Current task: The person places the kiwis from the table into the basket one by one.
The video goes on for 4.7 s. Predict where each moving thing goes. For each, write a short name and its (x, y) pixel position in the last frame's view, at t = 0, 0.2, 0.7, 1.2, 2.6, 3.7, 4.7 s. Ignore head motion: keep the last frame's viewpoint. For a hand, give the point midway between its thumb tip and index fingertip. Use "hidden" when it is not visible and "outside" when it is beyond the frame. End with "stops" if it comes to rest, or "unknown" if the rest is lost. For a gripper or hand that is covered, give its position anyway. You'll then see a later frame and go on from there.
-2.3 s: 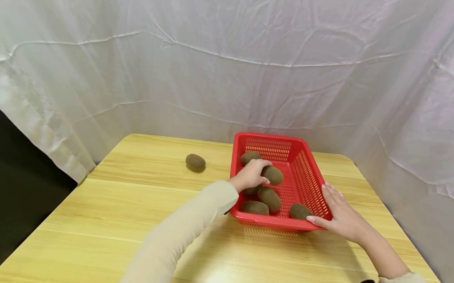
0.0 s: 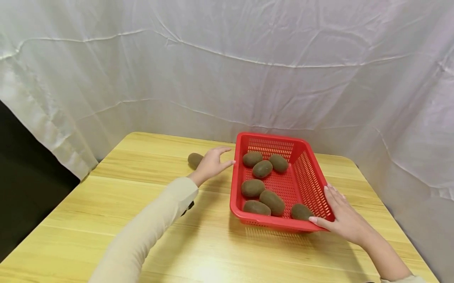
left hand: (235, 155) (229, 154) (214, 152) (208, 156) (198, 161) (197, 160) (198, 165)

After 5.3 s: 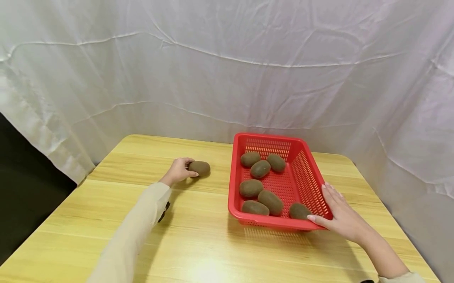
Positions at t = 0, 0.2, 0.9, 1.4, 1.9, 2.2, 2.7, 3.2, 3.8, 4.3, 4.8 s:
brown kiwi: (199, 168) (200, 170) (196, 168) (195, 165) (201, 163) (207, 163) (215, 165) (224, 164) (240, 168) (246, 170) (256, 172)
left hand: (198, 167) (199, 168) (195, 167) (194, 164) (200, 162) (205, 163) (213, 163) (222, 164) (238, 168) (245, 170) (255, 173)

